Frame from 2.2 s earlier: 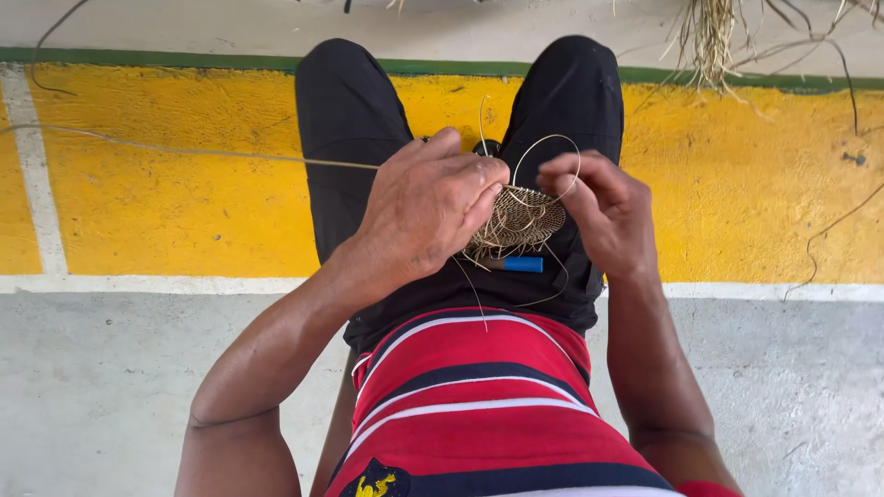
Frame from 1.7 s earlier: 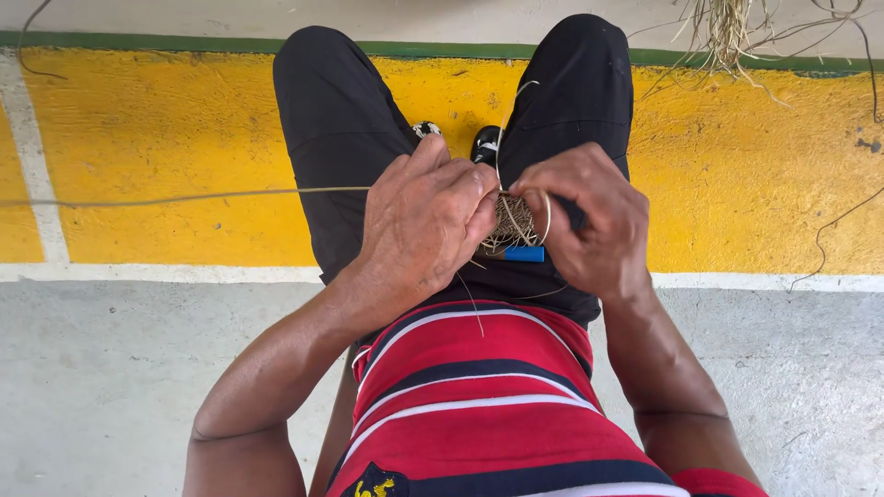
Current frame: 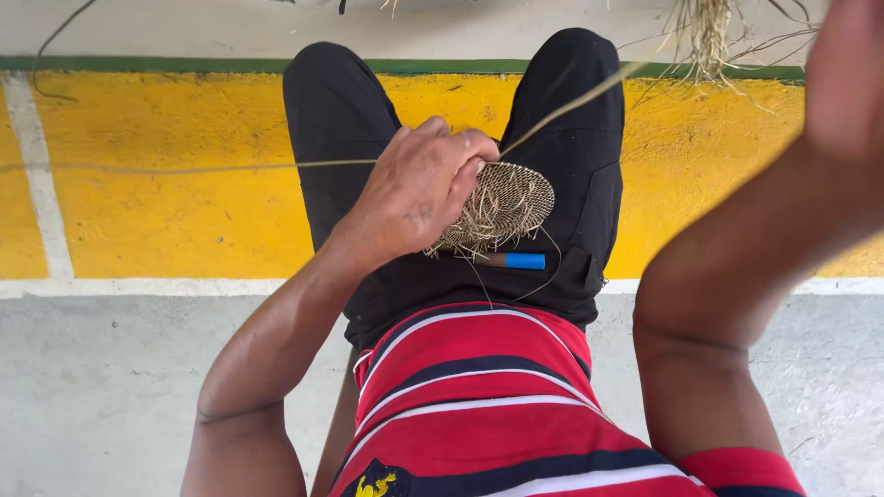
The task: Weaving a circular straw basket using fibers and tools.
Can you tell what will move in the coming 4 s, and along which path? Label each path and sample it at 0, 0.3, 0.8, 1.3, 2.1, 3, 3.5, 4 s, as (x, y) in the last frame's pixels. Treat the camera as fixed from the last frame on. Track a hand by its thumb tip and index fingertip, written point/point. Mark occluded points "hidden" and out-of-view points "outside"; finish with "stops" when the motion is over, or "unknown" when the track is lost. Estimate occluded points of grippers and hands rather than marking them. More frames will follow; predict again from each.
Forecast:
round woven straw basket base: (497, 207) (502, 208) (482, 219) (482, 221) (508, 220) (514, 226) (508, 220) (502, 223)
thin straw weaving strand: hidden (594, 97) (600, 99) (608, 106) (601, 198) (532, 276) (586, 80) (516, 113)
left hand: (476, 158)/(489, 140) (490, 159)/(505, 155) (495, 172)/(509, 166) (497, 177)/(512, 167) (498, 198)/(507, 172) (490, 208)/(513, 190) (499, 193)/(516, 180) (485, 187)/(497, 173)

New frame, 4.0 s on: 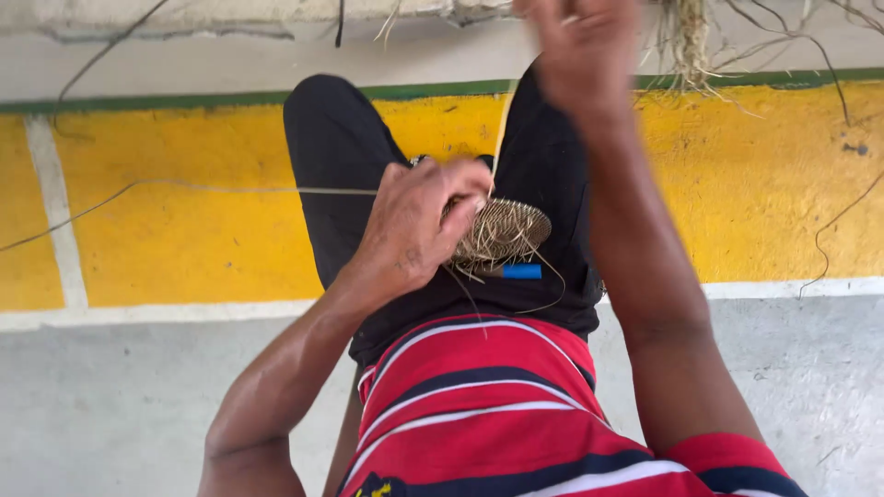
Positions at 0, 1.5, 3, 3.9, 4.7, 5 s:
round woven straw basket base: (495, 231) (474, 233) (504, 222) (513, 229) (511, 228) (499, 226)
thin straw weaving strand: (504, 124) (586, 176) (517, 114) (539, 126) (527, 129) (559, 125)
left hand: (476, 197)/(487, 184) (471, 198)/(492, 175) (499, 194)/(503, 178) (500, 207)/(520, 193) (502, 209)/(517, 200) (493, 188)/(496, 168)
right hand: outside/(557, 28) (498, 204)/(501, 194) (527, 161)/(539, 146) (520, 153)/(529, 164) (556, 23)/(562, 71) (663, 17)/(627, 36)

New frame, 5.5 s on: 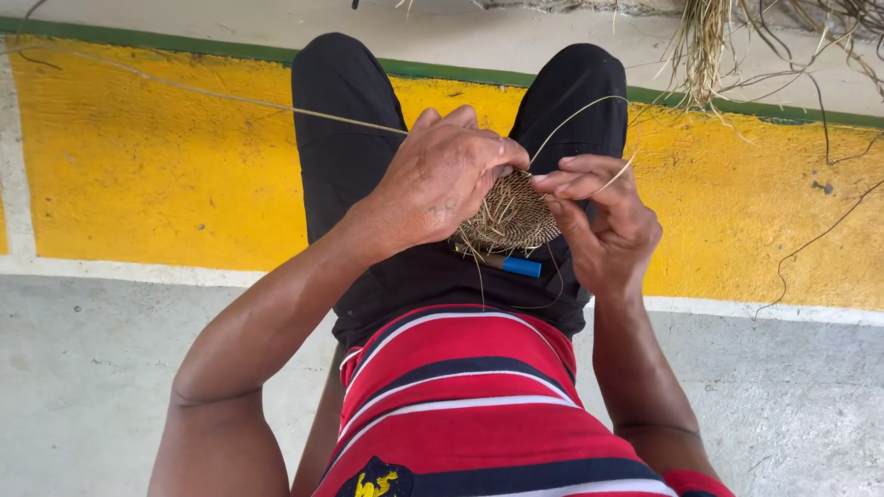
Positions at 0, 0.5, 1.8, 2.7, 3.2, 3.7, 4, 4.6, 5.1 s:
round woven straw basket base: (503, 214) (496, 218) (500, 229) (519, 259) (510, 259) (504, 232) (498, 228) (515, 258) (519, 247)
thin straw weaving strand: (601, 99) (586, 121) (595, 169) (580, 219) (593, 242) (598, 149) (594, 144) (588, 235) (576, 261)
left hand: (501, 177)/(520, 170) (502, 176)/(525, 167) (517, 196)/(532, 181) (500, 278)/(518, 258) (495, 263)/(503, 243) (521, 200)/(518, 180) (516, 195)/(517, 176) (491, 255)/(504, 241) (500, 246)/(519, 230)
right hand: (546, 197)/(563, 179) (529, 189)/(539, 188) (520, 205)/(531, 199) (570, 175)/(572, 167) (535, 248)/(521, 230) (527, 210)/(536, 205) (521, 205)/(531, 203) (529, 241)/(513, 221) (545, 197)/(545, 192)

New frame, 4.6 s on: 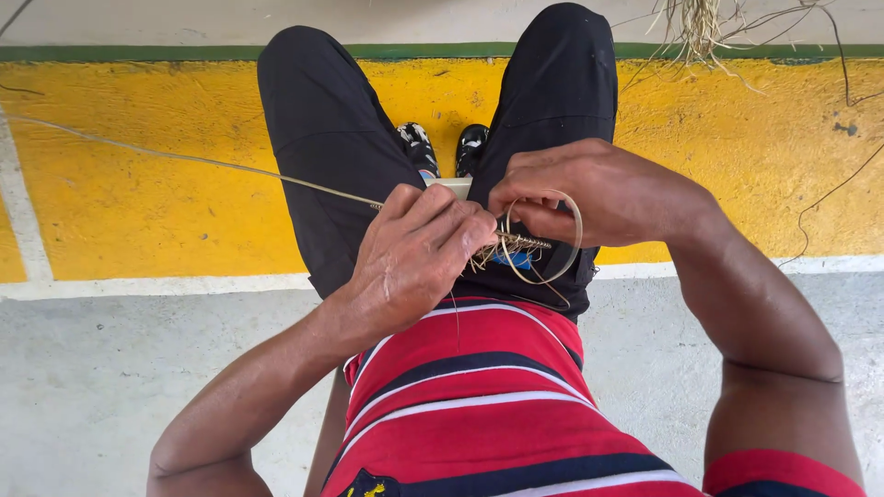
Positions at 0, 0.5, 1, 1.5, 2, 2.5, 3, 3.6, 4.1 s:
round woven straw basket base: (500, 244) (503, 233) (511, 220) (506, 218) (503, 207) (509, 209) (493, 197) (463, 233) (459, 223)
thin straw weaving strand: (575, 214) (565, 242) (554, 176) (531, 237) (510, 119) (522, 91) (515, 38) (497, 122) (501, 101)
left hand: (476, 243)/(487, 228) (483, 232)/(501, 215) (509, 195)/(508, 180) (493, 195)/(519, 181) (495, 177)/(518, 160) (504, 184)/(523, 176) (496, 154)/(515, 119) (430, 268)/(428, 245) (424, 248)/(415, 238)
right hand: (514, 225)/(495, 205) (528, 177)/(527, 172) (527, 149)/(544, 157) (544, 163)/(541, 171) (545, 48)/(526, 58) outside (510, 175)/(513, 159) (512, 271)/(510, 251) (519, 253)/(513, 236)

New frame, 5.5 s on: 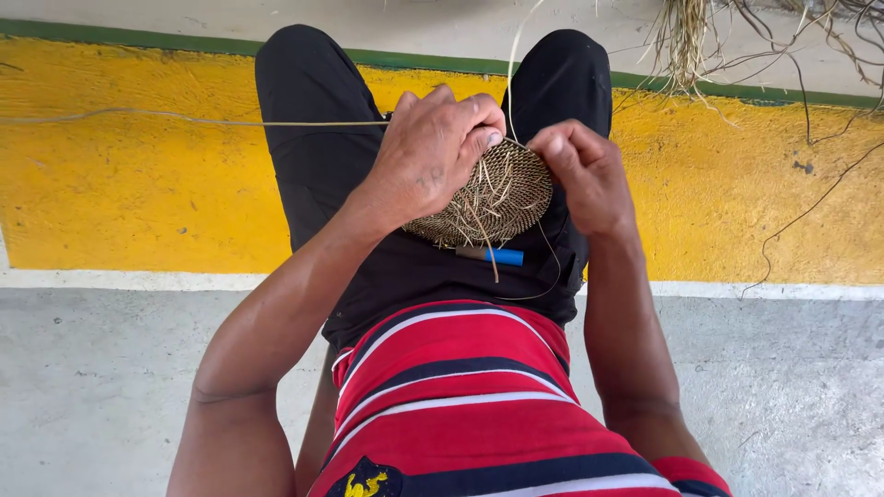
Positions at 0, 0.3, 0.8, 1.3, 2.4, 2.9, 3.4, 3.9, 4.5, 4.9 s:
round woven straw basket base: (479, 193) (478, 196) (474, 196) (478, 199) (480, 210) (482, 146) (494, 150) (485, 155) (496, 160) (476, 153)
blue-handled awl: (492, 254) (492, 254) (492, 254) (492, 254) (492, 254) (465, 247) (539, 197) (535, 208) (534, 206) (533, 184)
thin straw weaving strand: (512, 66) (554, 77) (581, 123) (591, 85) (580, 108) (508, 73) (588, 41) (539, 47) (556, 35) (595, 33)
left hand: (499, 131)/(496, 135) (496, 135)/(490, 139) (482, 139)/(516, 134) (488, 145)/(518, 130) (500, 158)/(493, 160) (478, 112)/(474, 110) (499, 153)/(488, 128) (502, 160)/(488, 142) (500, 172)/(488, 155) (472, 171)/(444, 143)
right hand: (545, 140)/(535, 148) (551, 90)/(545, 111) (724, 138)/(704, 119) (529, 171)/(546, 166) (514, 178)/(523, 173) (473, 264)/(469, 237) (525, 199)/(526, 159) (516, 212)/(521, 172) (512, 211)/(518, 174) (527, 198)/(525, 156)

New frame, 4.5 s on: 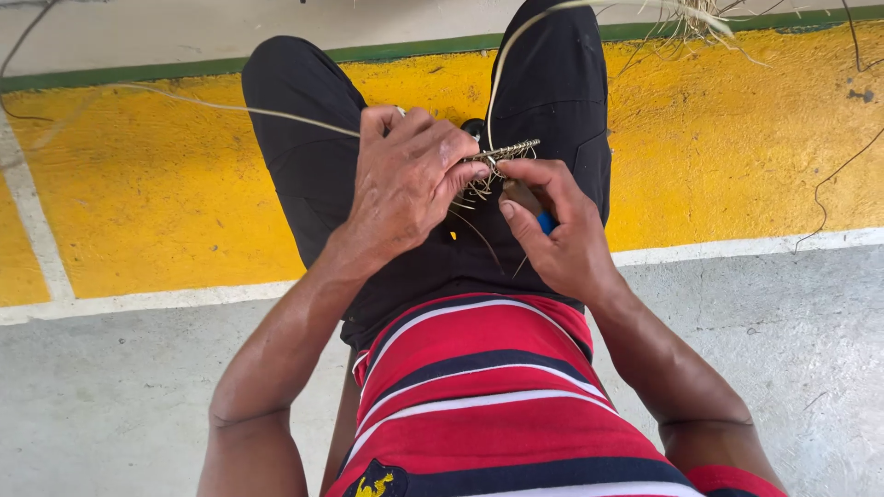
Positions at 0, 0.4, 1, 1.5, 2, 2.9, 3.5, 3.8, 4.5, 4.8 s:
round woven straw basket base: (481, 163) (463, 156) (465, 160) (468, 161) (465, 163) (463, 169) (459, 151) (459, 160) (468, 161) (470, 163)
blue-handled awl: (526, 204) (522, 182) (514, 200) (511, 192) (501, 193) (498, 209) (499, 187) (496, 206) (510, 203) (507, 204)
thin straw weaving strand: (525, 25) (561, 20) (552, 28) (541, 36) (545, 20) (548, 54) (543, 22) (549, 48) (563, 56) (573, 52)
left hand: (486, 174)/(471, 158) (454, 178)/(420, 156) (483, 159)/(462, 141) (480, 163)/(464, 145) (473, 165)/(463, 146) (465, 173)/(454, 158) (461, 165)/(457, 150) (464, 168)/(455, 150) (475, 164)/(461, 147) (471, 171)/(466, 155)
right hand: (507, 211)/(508, 173) (519, 196)/(514, 153) (503, 210)/(501, 160) (510, 208)/(495, 164) (504, 209)/(487, 164) (486, 214)/(483, 168) (495, 205)/(488, 161) (486, 213)/(481, 164) (496, 210)/(495, 162) (492, 213)/(495, 166)

